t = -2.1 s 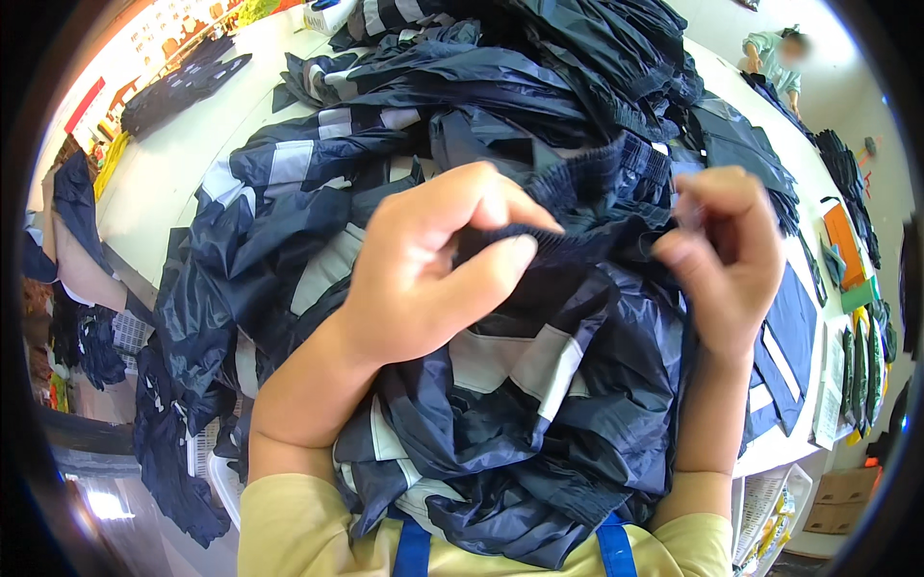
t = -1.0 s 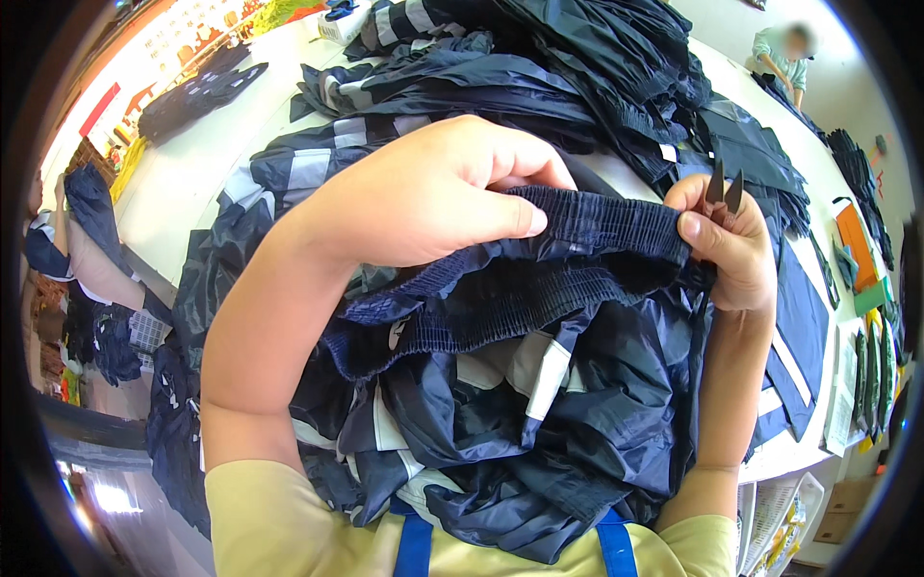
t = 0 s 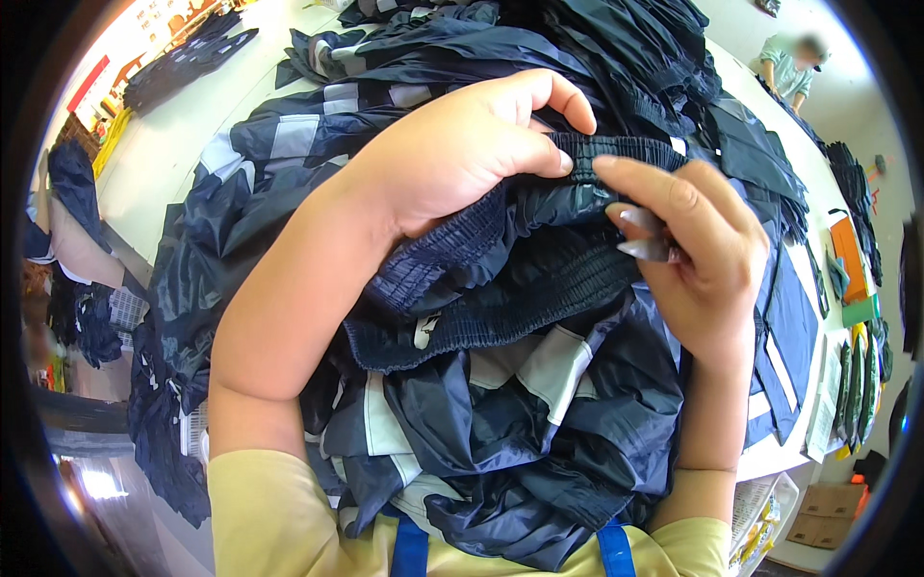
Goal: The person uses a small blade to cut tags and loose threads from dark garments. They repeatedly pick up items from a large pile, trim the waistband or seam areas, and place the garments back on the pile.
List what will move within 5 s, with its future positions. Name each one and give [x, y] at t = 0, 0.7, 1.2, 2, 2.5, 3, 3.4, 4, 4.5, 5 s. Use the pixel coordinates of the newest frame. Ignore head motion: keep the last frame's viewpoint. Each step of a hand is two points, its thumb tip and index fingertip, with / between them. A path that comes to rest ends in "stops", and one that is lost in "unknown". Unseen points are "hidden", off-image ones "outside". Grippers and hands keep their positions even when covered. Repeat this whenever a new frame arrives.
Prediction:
metal thread snips: [650, 237] [796, 243] [680, 234] [650, 230] [651, 230] [612, 337] [604, 374] [607, 312] [486, 263] [481, 283]
navy rain pants with reflective stripes: [527, 252] [557, 257] [559, 260] [552, 265] [551, 263] [455, 221] [448, 179] [300, 232] [346, 234] [335, 241]
left hand: [561, 167]/[587, 136] [568, 196]/[609, 174] [598, 208]/[607, 170] [601, 213]/[608, 171] [593, 216]/[600, 170] [408, 377]/[429, 292] [427, 332]/[460, 311] [164, 276]/[172, 264] [220, 394]/[236, 384] [203, 336]/[213, 335]
right hand: [643, 216]/[631, 174] [712, 234]/[717, 208] [674, 265]/[694, 216] [651, 256]/[662, 210] [663, 252]/[684, 208] [591, 356]/[559, 261] [584, 388]/[543, 348] [581, 330]/[565, 295] [512, 267]/[439, 216] [504, 282]/[446, 228]

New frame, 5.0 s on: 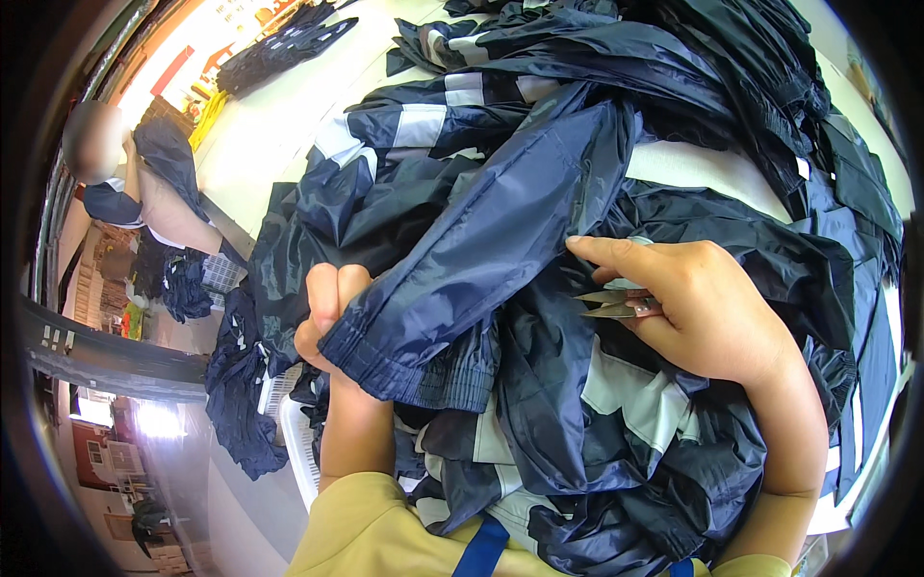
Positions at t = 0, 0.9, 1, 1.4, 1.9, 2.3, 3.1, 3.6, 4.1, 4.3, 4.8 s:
metal thread snips: [621, 304] [828, 290] [799, 327] [584, 405] [568, 412] [747, 211] [704, 393] [764, 487] [865, 274] [872, 285] [894, 321]
navy rain pants with reflective stripes: [476, 245] [576, 295] [578, 305] [558, 283] [593, 253] [564, 361] [538, 492] [562, 514] [588, 508] [585, 496] [598, 488]
left hand: [315, 330]/[324, 327] [463, 352]/[447, 275] [488, 372]/[476, 319] [507, 446]/[505, 400] [621, 124]/[588, 102] [571, 152]/[561, 130] [605, 231]/[593, 271] [704, 112]/[694, 97] [679, 415]/[721, 429] [635, 318]/[666, 317] [820, 297]/[882, 194]
right hand: [643, 305]/[592, 242] [778, 327]/[713, 306] [734, 320]/[654, 288] [603, 397]/[544, 363] [592, 404]/[560, 391] [716, 248]/[695, 202] [710, 377]/[700, 328] [740, 431]/[776, 422] [892, 244]/[826, 244] [809, 277]/[824, 224] [756, 307]/[766, 270]

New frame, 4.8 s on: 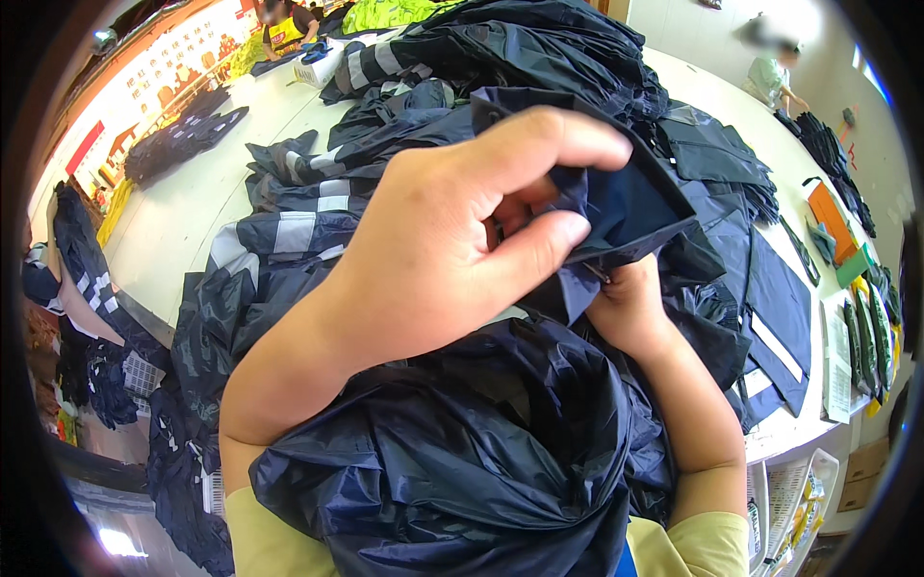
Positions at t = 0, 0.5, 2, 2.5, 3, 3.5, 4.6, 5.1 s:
metal thread snips: [676, 221] [695, 233] [604, 266] [594, 269] [632, 258] [664, 276] [645, 314] [613, 278]
navy rain pants with reflective stripes: [469, 440] [484, 449] [489, 450] [489, 448] [488, 447] [497, 451] [487, 456] [484, 456]
left hand: [550, 232]/[581, 142] [562, 247]/[567, 204] [524, 245]/[468, 218] [527, 256]/[477, 224] [532, 260]/[489, 226] [544, 263]/[542, 230] [526, 268]/[522, 216] [530, 278]/[520, 216]
right hand: [574, 280]/[568, 248] [720, 242]/[672, 188] [587, 296]/[618, 268] [580, 303]/[616, 266] [598, 296]/[641, 247] [616, 271]/[619, 266] [591, 331]/[606, 295] [587, 318]/[626, 259]

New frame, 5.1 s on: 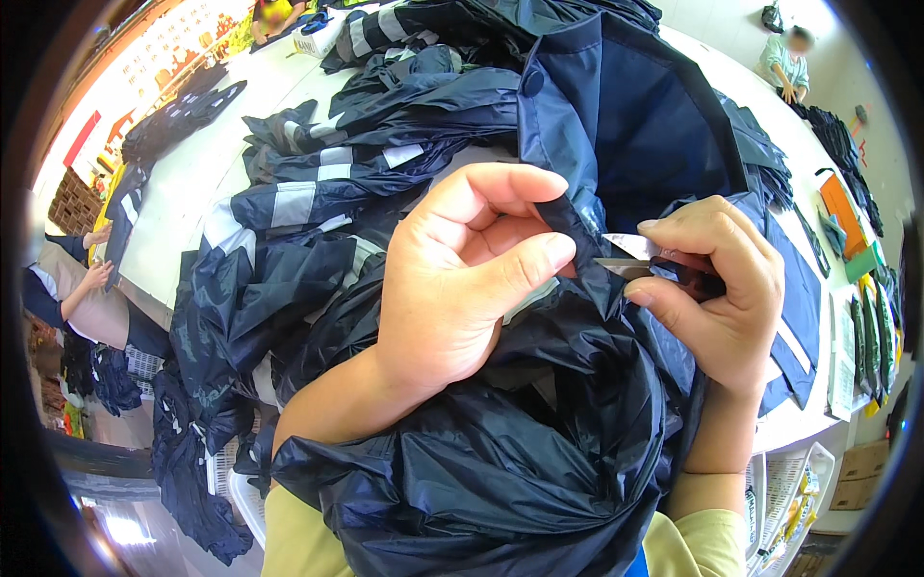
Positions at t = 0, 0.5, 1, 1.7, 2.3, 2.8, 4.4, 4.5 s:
metal thread snips: [647, 258] [642, 259] [643, 257] [631, 258] [780, 173] [534, 298] [770, 279] [788, 289]
navy rain pants with reflective stripes: [505, 454] [508, 456] [507, 455] [506, 455] [473, 432] [489, 417] [507, 399] [514, 399]
left hand: [561, 254]/[551, 183] [556, 249]/[555, 186] [557, 256]/[551, 192] [554, 258]/[537, 191] [124, 222]/[124, 197] [558, 131]/[517, 89] [570, 130]/[590, 120] [576, 140]/[598, 138]
right hand: [618, 301]/[661, 237] [622, 295]/[661, 237] [624, 296]/[659, 242] [612, 288]/[641, 245] [758, 160]/[738, 153] [552, 299]/[526, 263] [702, 250]/[736, 176] [712, 244]/[750, 179]

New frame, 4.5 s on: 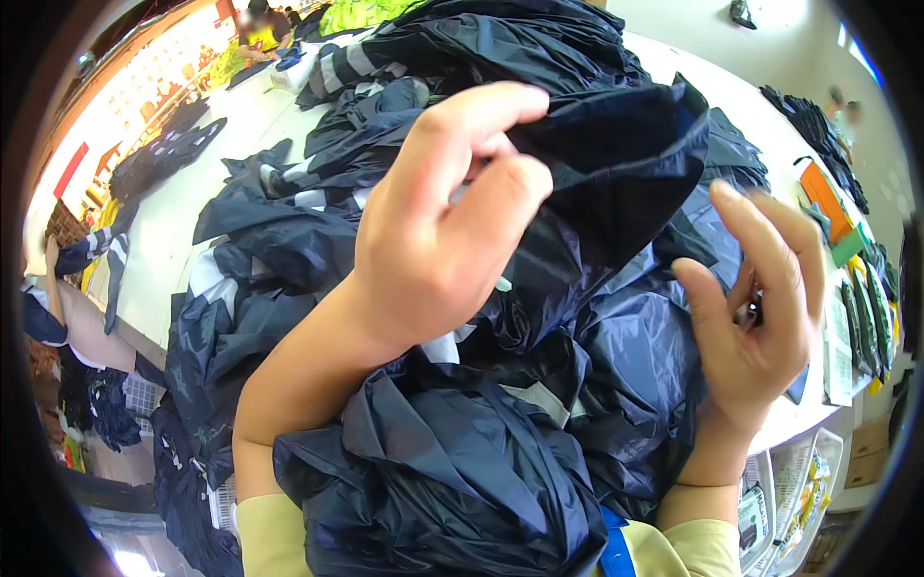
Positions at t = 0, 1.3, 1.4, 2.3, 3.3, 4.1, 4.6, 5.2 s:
metal thread snips: [752, 306] [636, 272] [627, 269] [597, 294] [601, 305] hidden hidden [657, 215]
navy rain pants with reflective stripes: [469, 433] [459, 453] [458, 453] [457, 468] [457, 472] [428, 424] [442, 411] [442, 411]
navy rain pants with reflective stripes: [361, 162] [361, 162] [361, 162] [361, 162] [361, 162] [361, 162] [482, 143] [541, 161]
left hand: [520, 180]/[535, 178] [539, 294]/[522, 317] [535, 298]/[519, 316] [554, 328]/[542, 323] [545, 308]/[547, 332] [92, 302]/[87, 277] [483, 149]/[480, 131] [367, 269]/[380, 246]
right hand: [668, 267]/[704, 196] [647, 286]/[621, 224] [642, 297]/[623, 247] [577, 326]/[615, 288] [579, 338]/[620, 298] [561, 241]/[538, 210] [535, 286]/[519, 273] [627, 216]/[607, 182]

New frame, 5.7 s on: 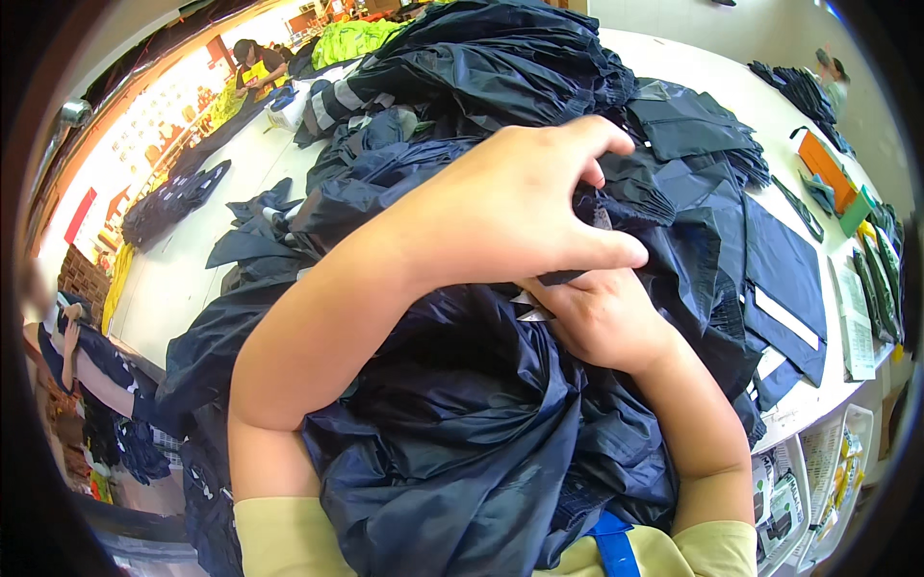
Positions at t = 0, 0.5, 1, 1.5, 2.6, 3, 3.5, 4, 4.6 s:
metal thread snips: [534, 307] [705, 241] [693, 223] [656, 260] [621, 259] [618, 268] [613, 257] [610, 261] [633, 266]
navy rain pants with reflective stripes: [419, 176] [420, 195] [427, 198] [421, 203] [410, 209] [412, 210] stops
left hand: [618, 249]/[612, 145] [538, 259]/[562, 184] [541, 291]/[523, 278] [538, 281]/[528, 246] [552, 293]/[530, 252] [560, 307]/[538, 241] [556, 303]/[545, 226] [565, 316]/[570, 251] [562, 319]/[570, 261]
right hand: [547, 312]/[519, 279] [650, 246]/[646, 218] [640, 233]/[649, 226] [644, 308]/[661, 238] [633, 290]/[625, 235] [631, 294]/[628, 249] [624, 286]/[617, 234] [624, 286]/[619, 238] [641, 294]/[639, 248]

